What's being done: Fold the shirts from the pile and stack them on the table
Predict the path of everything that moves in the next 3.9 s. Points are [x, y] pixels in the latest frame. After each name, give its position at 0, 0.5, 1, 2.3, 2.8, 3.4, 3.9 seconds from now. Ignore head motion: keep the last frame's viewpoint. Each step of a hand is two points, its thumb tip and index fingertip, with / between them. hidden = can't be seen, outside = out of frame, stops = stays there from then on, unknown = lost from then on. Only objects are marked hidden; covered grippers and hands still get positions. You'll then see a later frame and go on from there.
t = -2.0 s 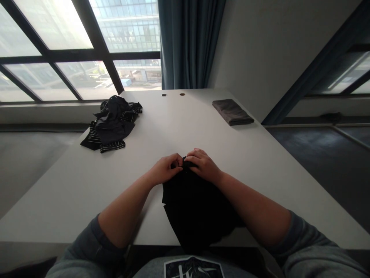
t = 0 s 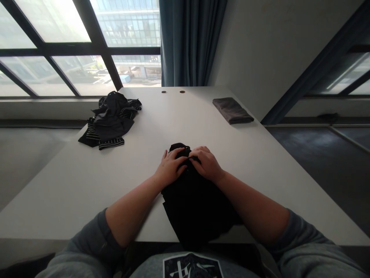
left hand: [184, 165]/[188, 160] [178, 164]/[180, 164] [180, 161]/[183, 162] [186, 167]/[185, 168] [184, 180]/[179, 177] [184, 170]/[184, 169] [182, 165]/[181, 167]
right hand: [191, 159]/[189, 159] [189, 162]/[188, 162] [185, 165]/[183, 162] [189, 161]/[188, 163] [190, 164]/[188, 165] [189, 171]/[181, 162] [186, 167]/[186, 166]

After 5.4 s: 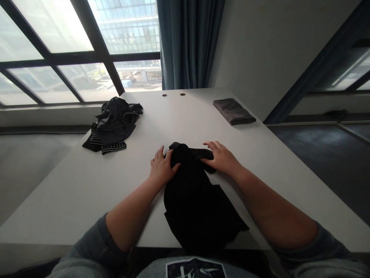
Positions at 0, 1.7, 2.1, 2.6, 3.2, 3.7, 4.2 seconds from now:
black shirt: [197, 198] [119, 130] stops
gray T-shirt with black lettering: [234, 111] [233, 110] [223, 127] [197, 154] [204, 155] [200, 162] [207, 152]
left hand: [179, 164]/[172, 151] [147, 145]/[146, 139] [159, 152]/[160, 147] [191, 178]/[190, 167] [182, 174]/[183, 172] [188, 193]/[181, 192] [158, 148]/[161, 146]
right hand: [201, 159]/[202, 146] [233, 120]/[235, 118] [218, 135]/[218, 136] [219, 149]/[212, 147] [220, 158]/[217, 150] [238, 149]/[235, 146] [262, 145]/[261, 141]

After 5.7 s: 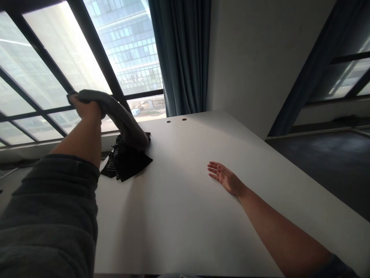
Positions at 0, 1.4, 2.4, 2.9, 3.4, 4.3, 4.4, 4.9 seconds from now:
gray T-shirt with black lettering: [119, 114] [123, 161] stops
left hand: [95, 104]/[82, 103] [175, 195]/[177, 184] [175, 195]/[177, 184] [175, 194]/[177, 184] [161, 174]/[161, 166] [144, 169]/[140, 162] [141, 165]/[137, 158] [138, 150]/[135, 149]
right hand: [217, 165]/[211, 164] [205, 196]/[198, 181] stops

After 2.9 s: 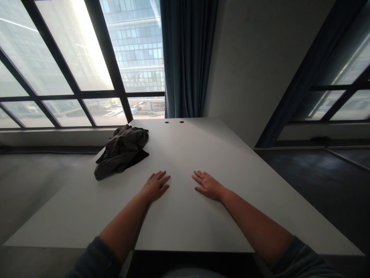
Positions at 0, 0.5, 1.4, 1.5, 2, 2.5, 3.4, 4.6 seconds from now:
gray T-shirt with black lettering: [122, 150] [122, 150] [120, 149] [120, 148] [121, 148] [158, 157] [160, 165] [167, 177]
left hand: [168, 186]/[170, 177] [156, 167]/[156, 161] [140, 161]/[137, 155] [137, 157]/[135, 150] [137, 142]/[133, 142] [186, 168]/[184, 164] [167, 200]/[168, 200] [146, 167]/[143, 165]
right hand: [195, 189]/[190, 176] [195, 189]/[190, 176] [195, 188]/[190, 177] [195, 188]/[190, 177] [195, 187]/[191, 177] [201, 175]/[196, 170] [190, 174]/[186, 173] [191, 153]/[192, 154]

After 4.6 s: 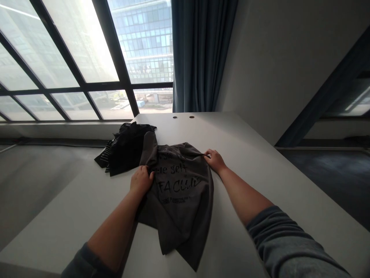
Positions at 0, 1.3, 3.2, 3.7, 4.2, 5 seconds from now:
gray T-shirt with black lettering: [176, 189] [194, 180] [193, 202] [196, 203] [192, 196] [194, 192]
left hand: [152, 172]/[148, 168] [168, 198]/[173, 185] [157, 196]/[155, 184] [187, 219]/[189, 199] [198, 209]/[196, 186] [170, 186]/[166, 175]
right hand: [204, 156]/[205, 157] [219, 168]/[218, 167] [300, 178]/[304, 189] [273, 171]/[269, 163] [219, 153]/[216, 149] [229, 146]/[231, 143]

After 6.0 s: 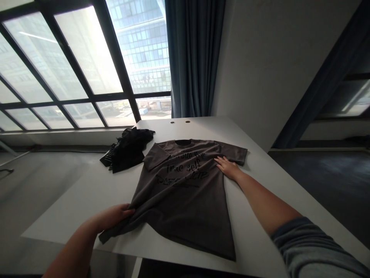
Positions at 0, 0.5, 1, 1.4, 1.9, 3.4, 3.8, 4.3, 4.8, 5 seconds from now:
gray T-shirt with black lettering: [184, 188] [185, 188] [188, 187] [192, 183] [189, 178] [195, 183] [195, 183] [196, 190] stops
left hand: [136, 208]/[133, 209] [165, 185]/[164, 172] [173, 155]/[167, 151] [172, 147]/[170, 145] [143, 142]/[140, 141] [139, 233]/[144, 228] [131, 225]/[136, 226] [135, 238]/[135, 240] [164, 177]/[164, 176] [174, 160]/[173, 156]
right hand: [217, 165]/[214, 159] [218, 161]/[218, 155] [220, 156]/[220, 154] [222, 150]/[224, 145] [227, 147]/[230, 144] [267, 248]/[260, 236] [272, 232]/[261, 228] [278, 255]/[276, 260] [234, 161]/[231, 158] [226, 151]/[226, 147]

